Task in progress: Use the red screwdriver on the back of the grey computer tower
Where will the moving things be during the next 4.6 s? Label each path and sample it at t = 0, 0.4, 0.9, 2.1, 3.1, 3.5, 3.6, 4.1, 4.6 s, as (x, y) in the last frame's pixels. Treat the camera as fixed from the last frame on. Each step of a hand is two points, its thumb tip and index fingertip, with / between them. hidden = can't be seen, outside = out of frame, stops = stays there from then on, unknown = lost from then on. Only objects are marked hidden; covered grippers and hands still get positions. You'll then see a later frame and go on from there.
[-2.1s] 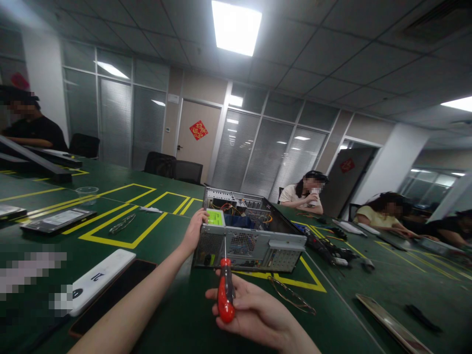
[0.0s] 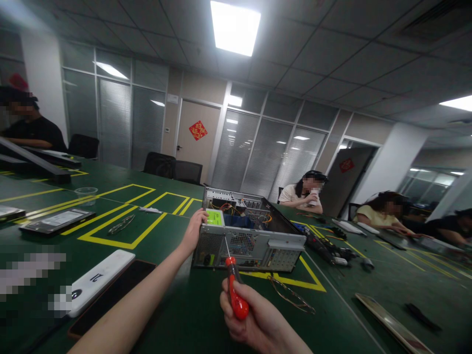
red and black screwdriver: (234, 276) (227, 280) (223, 282) (197, 312) (194, 310) (198, 311) (193, 312) (198, 308) (194, 310)
right hand: (233, 279)/(225, 288) (230, 283)/(217, 286) (226, 285)/(213, 290) (192, 324)/(186, 327) (190, 339)/(187, 325) (196, 324)/(187, 321) (196, 340)/(184, 323) (194, 329)/(189, 322) (201, 347)/(187, 318)

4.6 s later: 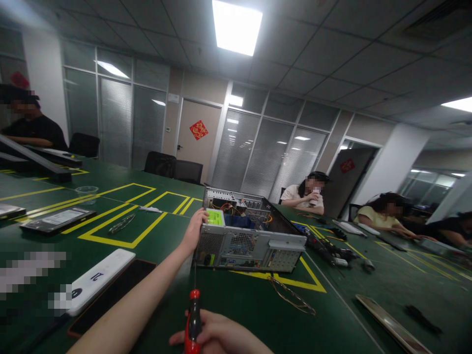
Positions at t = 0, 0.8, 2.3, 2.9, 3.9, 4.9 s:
red and black screwdriver: (194, 310) (196, 309) (213, 294) (215, 290) (231, 286) (230, 286)
right hand: (200, 347)/(187, 318) (196, 335)/(184, 322) (208, 301)/(200, 306) (211, 294)/(204, 299) (227, 278)/(219, 295) (234, 278)/(220, 290)

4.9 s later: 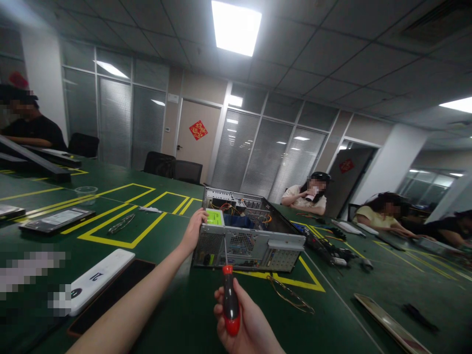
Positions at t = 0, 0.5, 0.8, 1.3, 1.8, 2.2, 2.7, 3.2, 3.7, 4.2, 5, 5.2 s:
red and black screwdriver: (229, 285) (233, 284) (229, 283) (231, 285) (233, 284) (232, 284) (214, 302) (202, 312) stops
right hand: (233, 278)/(220, 289) (234, 277)/(224, 290) (233, 276)/(219, 283) (234, 276)/(222, 285) (236, 275)/(225, 286) (235, 275)/(224, 284) (212, 286)/(206, 304) (198, 296)/(192, 313) (201, 302)/(192, 314) (201, 302)/(193, 315) (204, 301)/(190, 315) (196, 305)/(196, 316)

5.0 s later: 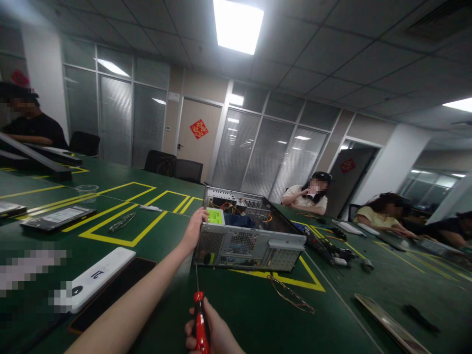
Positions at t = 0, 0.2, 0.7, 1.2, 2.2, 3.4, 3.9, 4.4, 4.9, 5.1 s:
red and black screwdriver: (200, 311) (202, 311) (202, 311) (199, 311) (202, 309) (205, 310) (201, 311) (213, 302) (227, 290) (229, 288)
right hand: (204, 299)/(191, 314) (197, 303)/(196, 314) (199, 298)/(193, 318) (203, 297)/(189, 315) (198, 299)/(195, 319) (205, 293)/(196, 312) (205, 296)/(194, 312) (217, 290)/(205, 299) (232, 278)/(220, 284) (233, 277)/(222, 282)

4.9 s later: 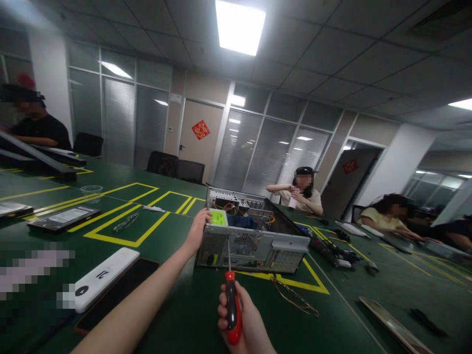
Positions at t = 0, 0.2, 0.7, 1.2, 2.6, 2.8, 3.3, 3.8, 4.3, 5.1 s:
red and black screwdriver: (231, 292) (233, 289) (231, 291) (232, 290) (230, 281) (226, 280) (235, 279) (227, 280) (238, 274) (223, 281)
right hand: (235, 280)/(223, 286) (237, 278)/(225, 284) (234, 277)/(225, 286) (234, 275)/(225, 284) (235, 297)/(224, 283) (231, 319)/(219, 287) (231, 295)/(227, 294) (230, 292)/(218, 289) (240, 277)/(234, 295) (220, 293)/(216, 296)

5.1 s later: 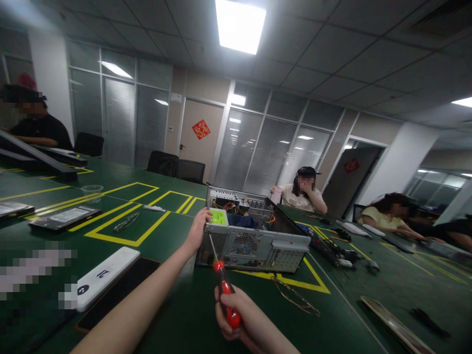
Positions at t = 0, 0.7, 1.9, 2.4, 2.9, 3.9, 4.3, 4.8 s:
red and black screwdriver: (223, 280) (213, 285) (210, 283) (222, 279) (212, 282) (213, 284) (210, 281) (223, 279)
right hand: (220, 292)/(216, 295) (210, 294)/(207, 299) (219, 322)/(204, 292) (223, 294)/(219, 298) (221, 327)/(208, 291) (226, 329)/(208, 299) (217, 313)/(205, 302) (223, 302)/(218, 295)

